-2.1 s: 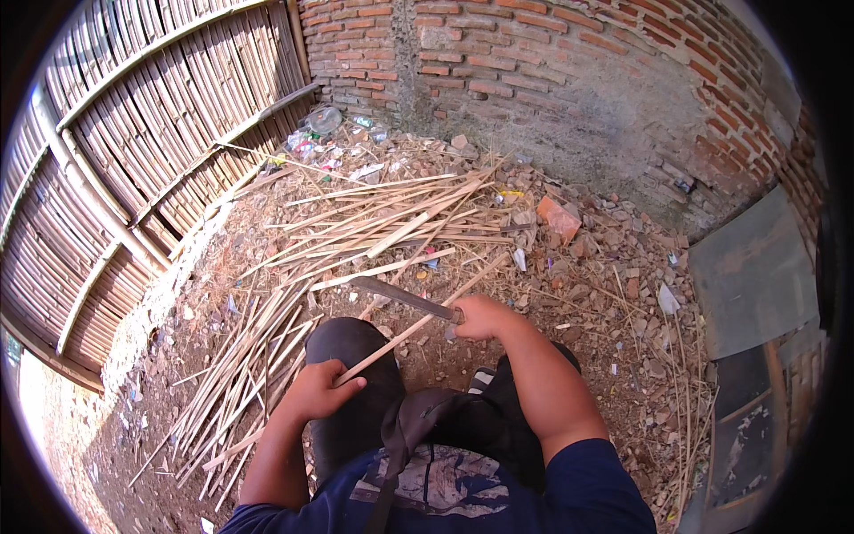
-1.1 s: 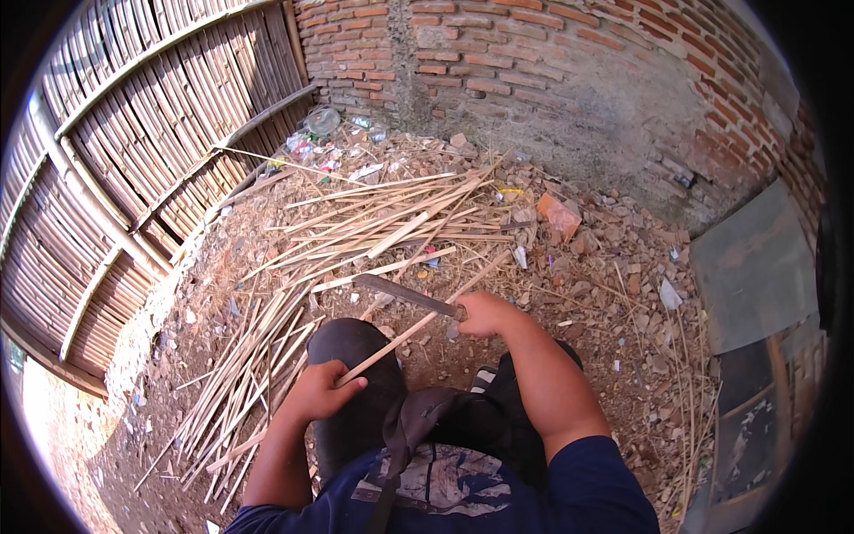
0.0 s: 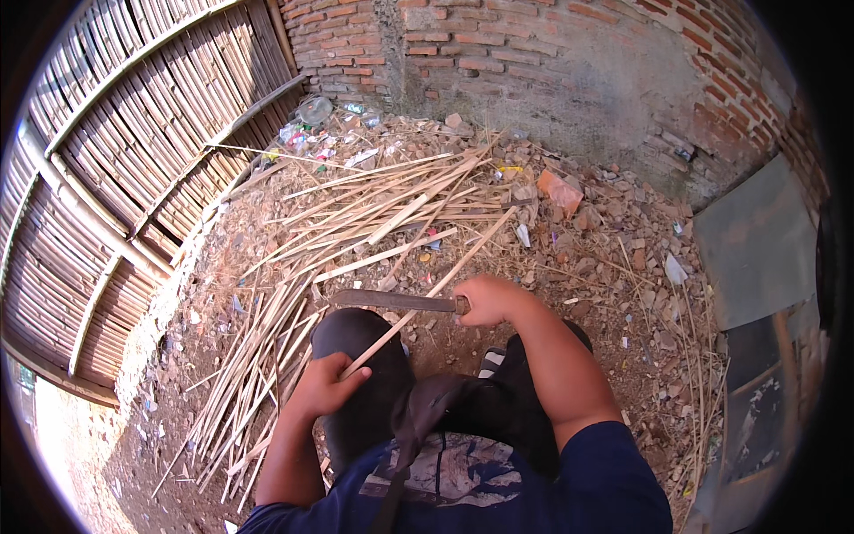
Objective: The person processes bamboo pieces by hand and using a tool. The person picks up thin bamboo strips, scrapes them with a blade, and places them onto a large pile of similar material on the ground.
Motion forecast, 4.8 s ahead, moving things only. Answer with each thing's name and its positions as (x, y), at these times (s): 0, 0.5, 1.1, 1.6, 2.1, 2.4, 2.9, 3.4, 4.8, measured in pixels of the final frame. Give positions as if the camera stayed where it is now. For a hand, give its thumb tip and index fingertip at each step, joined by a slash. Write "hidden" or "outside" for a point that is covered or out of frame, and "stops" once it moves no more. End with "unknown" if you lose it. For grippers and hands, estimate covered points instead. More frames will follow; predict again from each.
machete: (400, 302) (394, 309) (393, 303) (551, 165) (599, 164) (558, 170) (571, 194) (618, 227) (595, 256)
long pale bamboo strip: (394, 330) (392, 334) (390, 330) (388, 270) (482, 138) (405, 266) stops
left hand: (365, 373)/(348, 376) (366, 374)/(347, 379) (363, 375)/(344, 379) (340, 358)/(339, 372) (435, 166)/(426, 137) (363, 262)/(352, 255) (307, 459)/(308, 464) (314, 430)/(306, 434) (314, 434)/(304, 439)
right hand: (464, 319)/(463, 302) (462, 323)/(460, 306) (461, 322)/(461, 306) (525, 218)/(531, 224) (556, 215)/(561, 225) (539, 238)/(550, 247) (544, 227)/(551, 234) (602, 226)/(604, 241) (593, 233)/(595, 246)

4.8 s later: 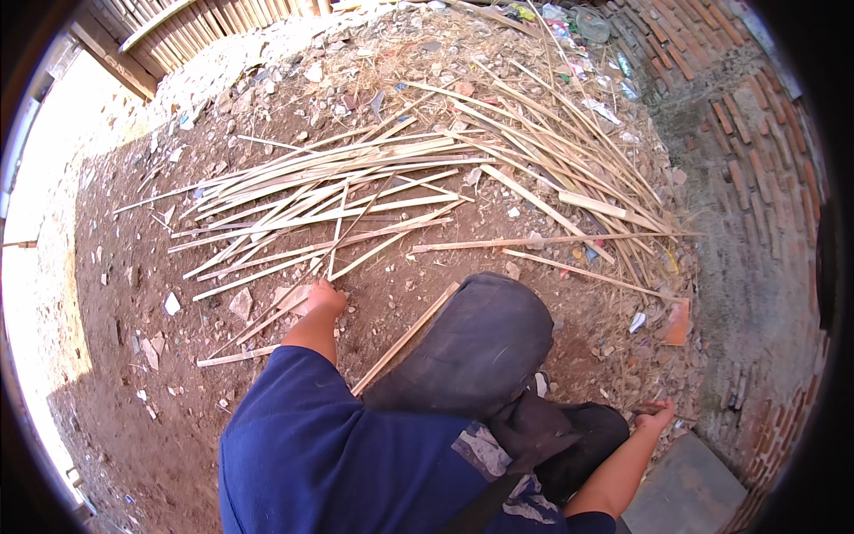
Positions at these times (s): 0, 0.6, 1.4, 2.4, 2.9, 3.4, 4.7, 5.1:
machete: (657, 409) (654, 409) (650, 400) (667, 341) (668, 342) (626, 311) (583, 325) (669, 311)
thin bamboo strip: (371, 252) (385, 264) (404, 251) (537, 216) (673, 331) (675, 344) (665, 351) (672, 353)
left hand: (342, 293)/(325, 285) (348, 291)/(336, 283) (356, 295)/(346, 292) (414, 278)/(395, 283) (582, 356)/(567, 362) (591, 368)/(572, 352) (586, 376)/(571, 348) (587, 377)/(572, 351)
right hand: (672, 397)/(665, 406) (672, 397)/(665, 403) (666, 384)/(660, 390) (636, 394)/(643, 387) (638, 393)/(642, 390) (619, 369)/(628, 366) (596, 377)/(606, 367) (633, 363)/(637, 356)

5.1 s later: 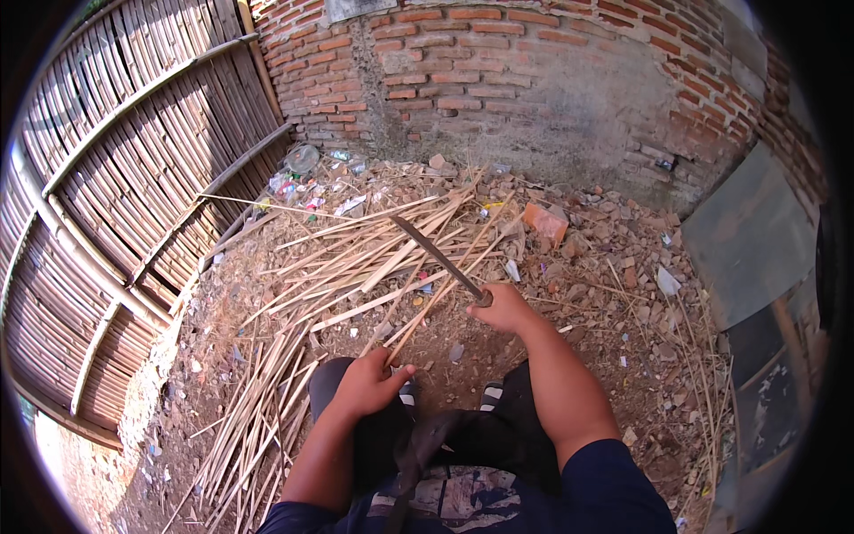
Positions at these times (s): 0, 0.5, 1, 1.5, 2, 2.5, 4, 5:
machete: (440, 259) (436, 262) (380, 349) (422, 272) (454, 246) (402, 311) (409, 303) (411, 301)
thin bamboo strip: (448, 278) (435, 289) (444, 277) (440, 282) (441, 279) (444, 276) stops
right hand: (466, 314)/(476, 303) (470, 309)/(478, 300) (442, 352)/(441, 339) (452, 326)/(459, 311) (469, 305)/(482, 293) (450, 339)/(455, 325) (455, 338)/(459, 326) (457, 336)/(462, 325)

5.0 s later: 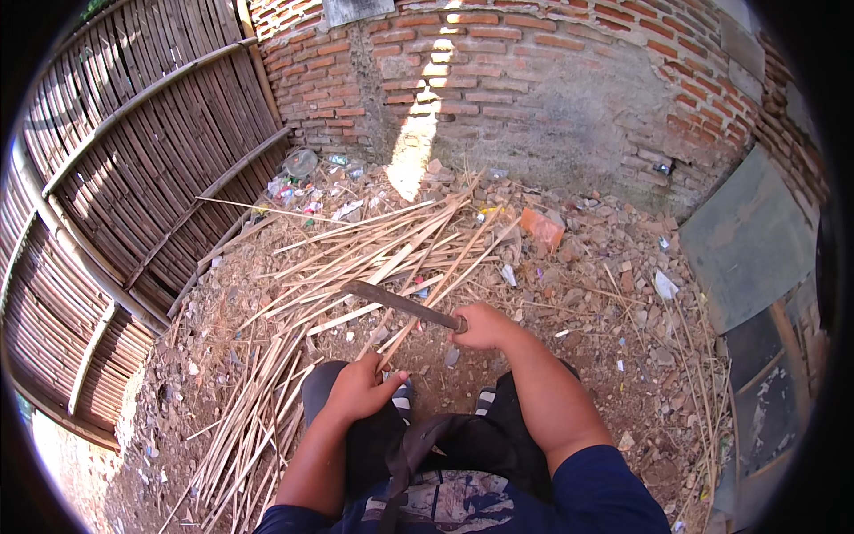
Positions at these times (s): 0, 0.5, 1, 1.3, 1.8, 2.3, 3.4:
machete: (406, 306) (404, 307) (403, 308) (413, 292) (420, 286) (402, 309) (418, 287)

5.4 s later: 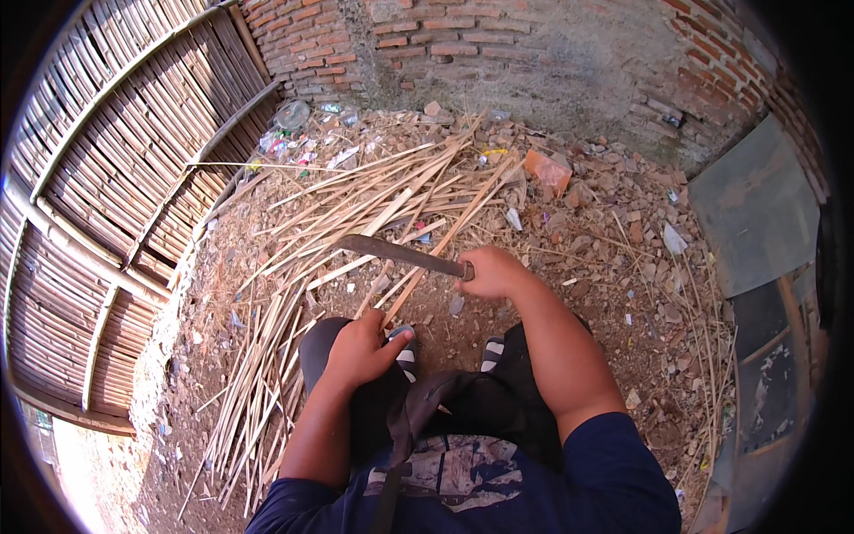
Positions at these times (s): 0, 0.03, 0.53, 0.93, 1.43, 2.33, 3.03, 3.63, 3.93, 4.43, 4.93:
machete: (404, 255) (405, 255) (403, 259) (430, 225) (448, 199) (453, 196) (436, 216) (438, 215) (440, 204) (398, 272) (397, 280)
right hand: (459, 288)/(463, 275) (459, 288)/(463, 275) (460, 291)/(463, 276) (475, 271)/(481, 260) (478, 258)/(486, 248) (480, 260)/(487, 246) (474, 272)/(483, 257) (469, 275)/(476, 263) (467, 272)/(471, 268) (456, 297)/(460, 284) (459, 308)/(462, 291)

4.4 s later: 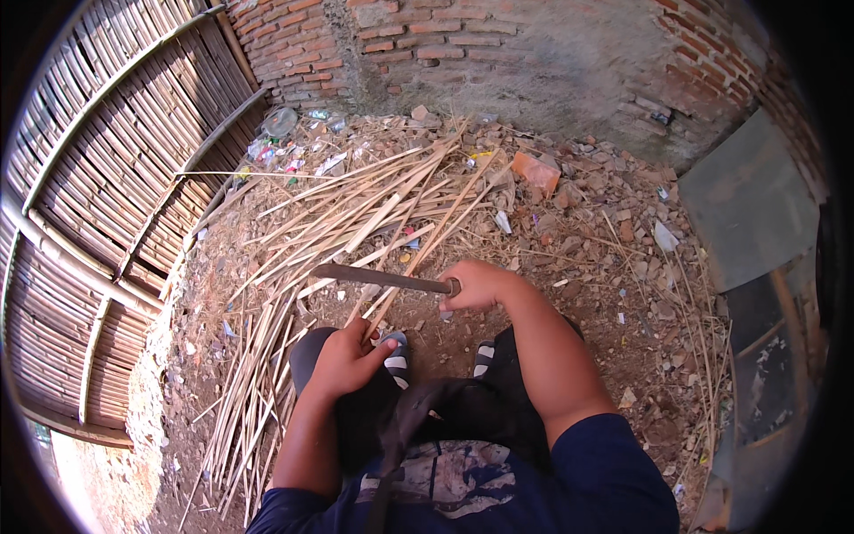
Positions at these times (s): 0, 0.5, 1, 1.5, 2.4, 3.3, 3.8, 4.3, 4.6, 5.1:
machete: (387, 279) (386, 287) (409, 243) (437, 210) (395, 250) (381, 275) (407, 230) (415, 227) (387, 242) (437, 190)
right hand: (446, 303)/(450, 289) (450, 314)/(452, 296) (454, 292)/(463, 277) (461, 270)/(473, 255) (447, 296)/(449, 279) (443, 307)/(442, 290) (448, 284)/(454, 267) (457, 278)/(459, 260) (438, 288)/(443, 272) (459, 253)/(466, 241)

